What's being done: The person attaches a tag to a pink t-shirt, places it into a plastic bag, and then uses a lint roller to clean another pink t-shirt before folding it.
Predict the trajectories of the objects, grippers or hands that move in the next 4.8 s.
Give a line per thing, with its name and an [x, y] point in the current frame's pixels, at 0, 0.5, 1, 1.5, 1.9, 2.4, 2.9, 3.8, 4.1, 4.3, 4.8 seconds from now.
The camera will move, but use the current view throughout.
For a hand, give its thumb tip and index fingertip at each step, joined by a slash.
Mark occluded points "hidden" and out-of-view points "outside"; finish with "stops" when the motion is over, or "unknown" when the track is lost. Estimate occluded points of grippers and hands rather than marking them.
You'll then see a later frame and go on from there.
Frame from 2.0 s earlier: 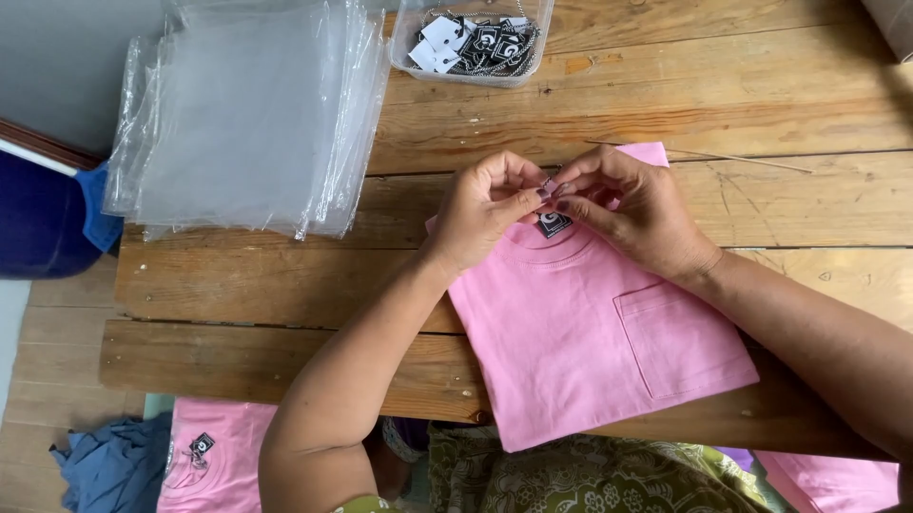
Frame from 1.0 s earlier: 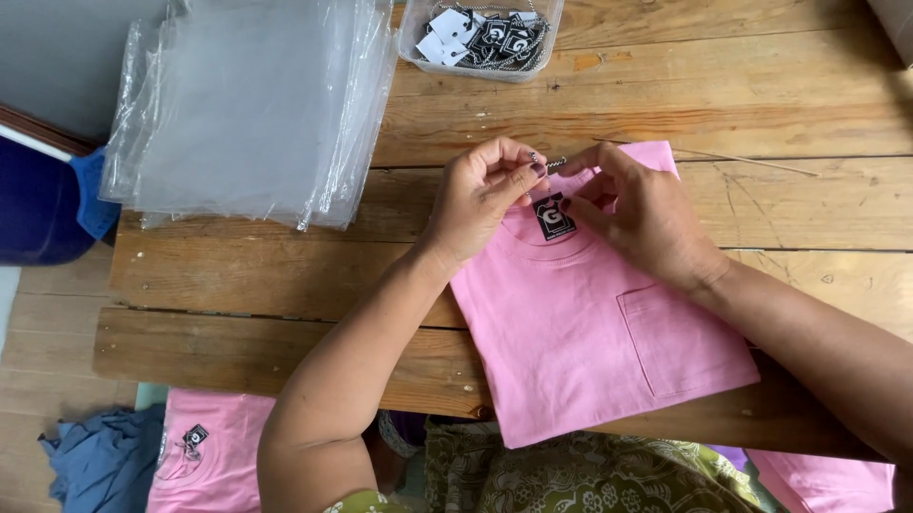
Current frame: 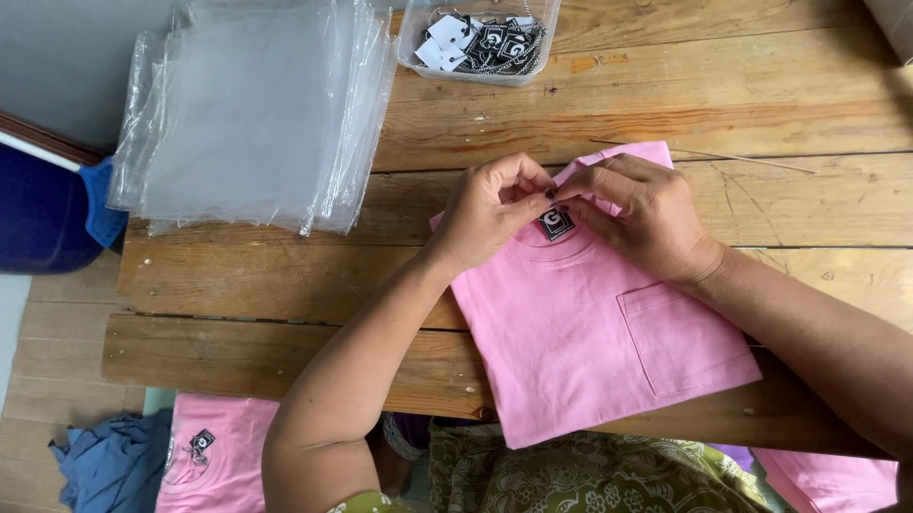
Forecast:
left hand: [553, 199]/[554, 184] [539, 207]/[550, 172] [555, 204]/[570, 200] [558, 195]/[564, 190] [562, 207]/[560, 173] [566, 216]/[558, 178] [562, 195]/[544, 166] [559, 218]/[554, 182] [556, 203]/[551, 183] [558, 198]/[557, 190] [570, 198]/[571, 212]
right hand: [560, 198]/[558, 194] [573, 194]/[568, 189] [552, 197]/[553, 195] [565, 182]/[565, 174] [568, 201]/[569, 188] [575, 213]/[573, 203] [578, 193]/[582, 189] [574, 196]/[578, 188] [571, 190]/[569, 188] [574, 195]/[569, 197] [578, 200]/[574, 206]

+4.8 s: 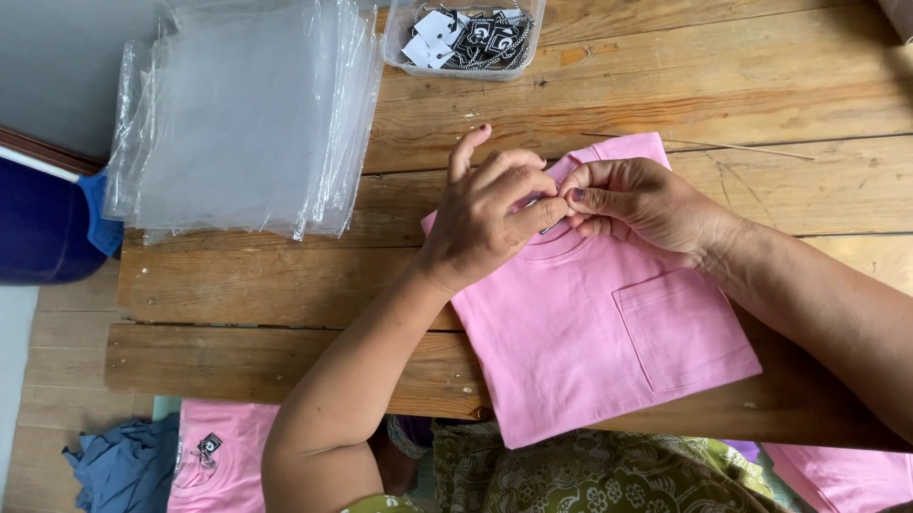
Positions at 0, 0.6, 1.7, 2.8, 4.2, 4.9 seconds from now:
pink folded t-shirt: [598, 306] [598, 306] [566, 277] [554, 236] [566, 235] [566, 235]
black hang tag with chain: [549, 224] [579, 197] stops
clear plastic bag: hidden hidden hidden [250, 117] [584, 64] [560, 246]
left hand: [557, 193]/[559, 208] [536, 199]/[529, 203] [513, 233]/[500, 181] [313, 129]/[303, 148] [512, 162]/[514, 161] [420, 155]/[441, 143]
right hand: [567, 195]/[563, 201] [561, 173]/[574, 148] [558, 203]/[568, 199] [568, 265]/[539, 188] [731, 73]/[712, 42] [646, 397]/[567, 338]

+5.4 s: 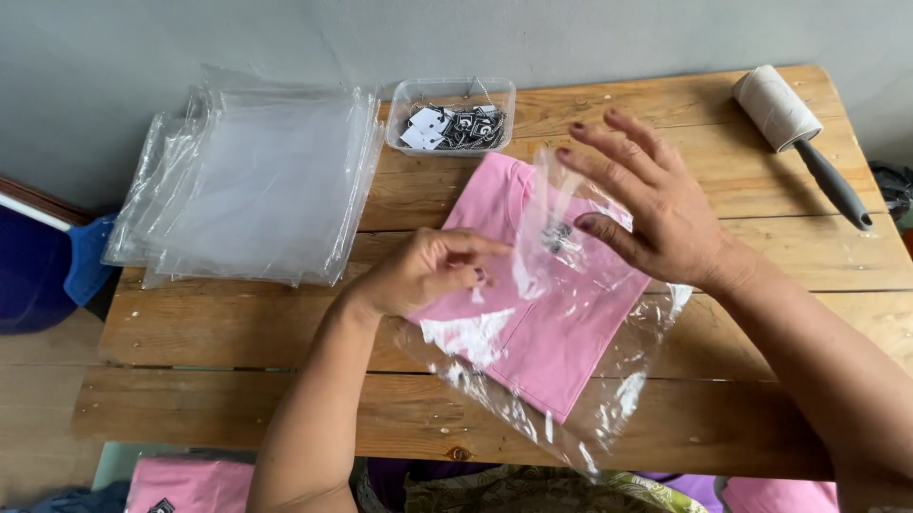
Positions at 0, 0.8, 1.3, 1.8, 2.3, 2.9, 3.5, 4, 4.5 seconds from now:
clear plastic bag: [549, 321] [539, 249] [527, 225] [499, 188] [504, 198] [472, 197] [447, 172] [378, 206] [373, 220]
thin wooden stick: [658, 228] [658, 228] [658, 228] [658, 228] hidden hidden hidden hidden [666, 188]
left hand: [482, 277]/[506, 259] [417, 207]/[430, 199] [432, 211]/[442, 225] [382, 173]/[385, 203] [399, 184]/[407, 187] [350, 172]/[344, 209] [290, 213]/[278, 147] [248, 223]/[240, 177] [547, 300]/[502, 267]
right hand: [576, 225]/[563, 154] [631, 163]/[635, 159] [638, 154]/[642, 153] [713, 150]/[719, 143] [575, 243]/[563, 205] [619, 202]/[622, 205] [672, 155]/[674, 156] [623, 202]/[605, 166] [679, 202]/[678, 196]

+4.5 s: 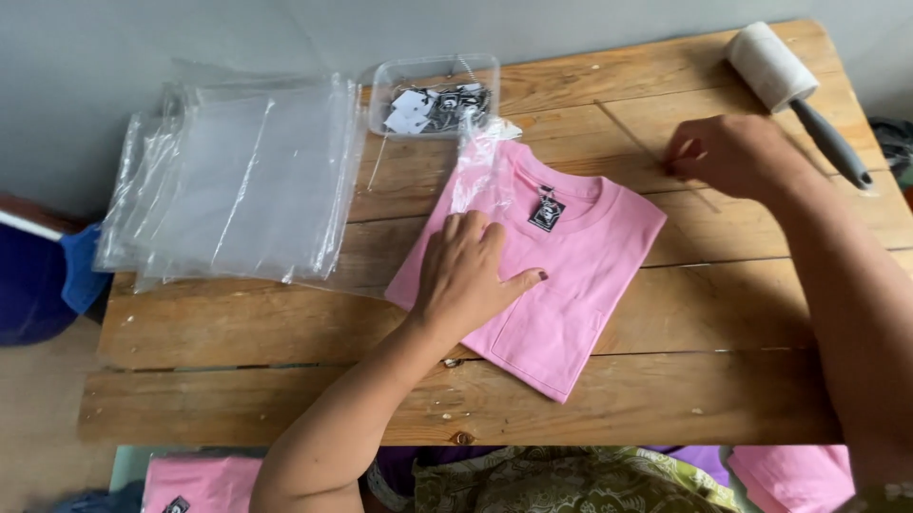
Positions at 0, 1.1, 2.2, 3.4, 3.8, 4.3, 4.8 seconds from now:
pink folded t-shirt: [531, 266] [609, 265] [558, 267] [648, 230] [679, 238] [661, 237] [585, 255]
clear plastic bag: [364, 200] [364, 200] [363, 221] [388, 219] [424, 243] [415, 240] [384, 247]
thin wooden stick: [659, 157] [688, 129] stops
left hand: [543, 278]/[495, 248] [595, 336]/[565, 303] [490, 263]/[459, 252] [463, 222]/[459, 218] [506, 238]/[503, 252] [492, 236]/[489, 239] [500, 255]/[502, 262]
right hand: [674, 171]/[673, 165] [616, 188]/[605, 141] [589, 281]/[602, 268] [663, 240]/[652, 221] [758, 269]/[711, 226] [676, 249]/[658, 224] [619, 269]/[605, 251]

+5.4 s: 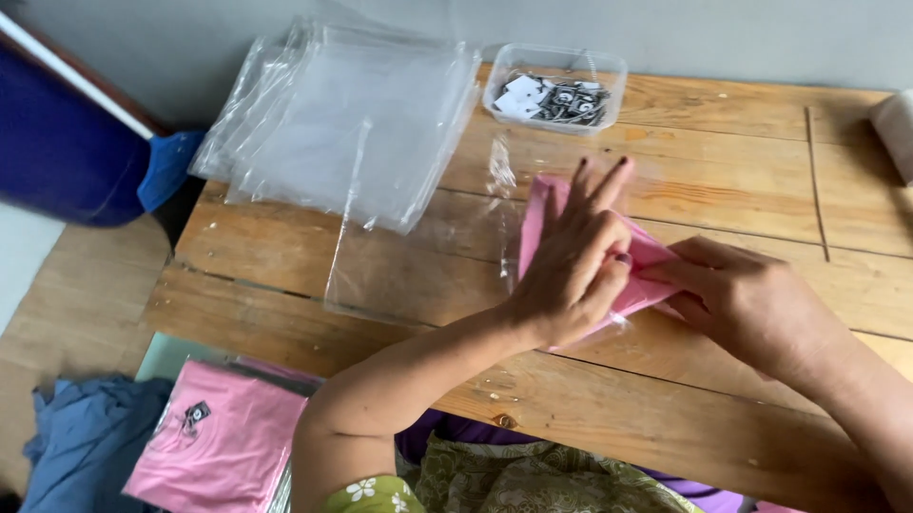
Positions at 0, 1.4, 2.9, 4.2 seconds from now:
pink folded t-shirt: [606, 264] [581, 269] [565, 218] [593, 242]
clear plastic bag: [478, 235] [517, 247] [550, 212] [620, 262]
left hand: [617, 249]/[617, 257] [634, 263]/[640, 268] [670, 291]/[663, 287] [525, 178]/[512, 147]
right hand: [657, 299]/[643, 270] [668, 265]/[657, 251] [706, 310]/[688, 293] [586, 317]/[551, 259]

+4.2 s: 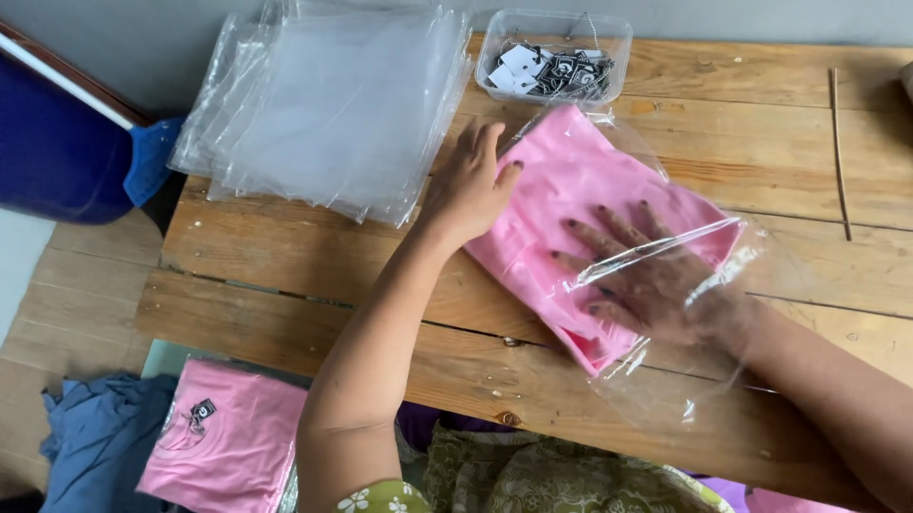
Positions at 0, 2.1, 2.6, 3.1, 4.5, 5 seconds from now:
pink folded t-shirt: [592, 235] [598, 261] [590, 267] [580, 264] stops
clear plastic bag: [621, 256] [629, 277] [628, 281] stops
left hand: [518, 168]/[504, 134] [563, 213]/[552, 158] [563, 209]/[551, 154] [590, 259]/[574, 179] [575, 226]/[566, 169] [650, 207]/[649, 189]
right hand: [586, 316]/[548, 257] [686, 313]/[629, 297] [695, 370]/[636, 343] [670, 316]/[692, 210] [701, 368]/[679, 303] [799, 395]/[772, 317]

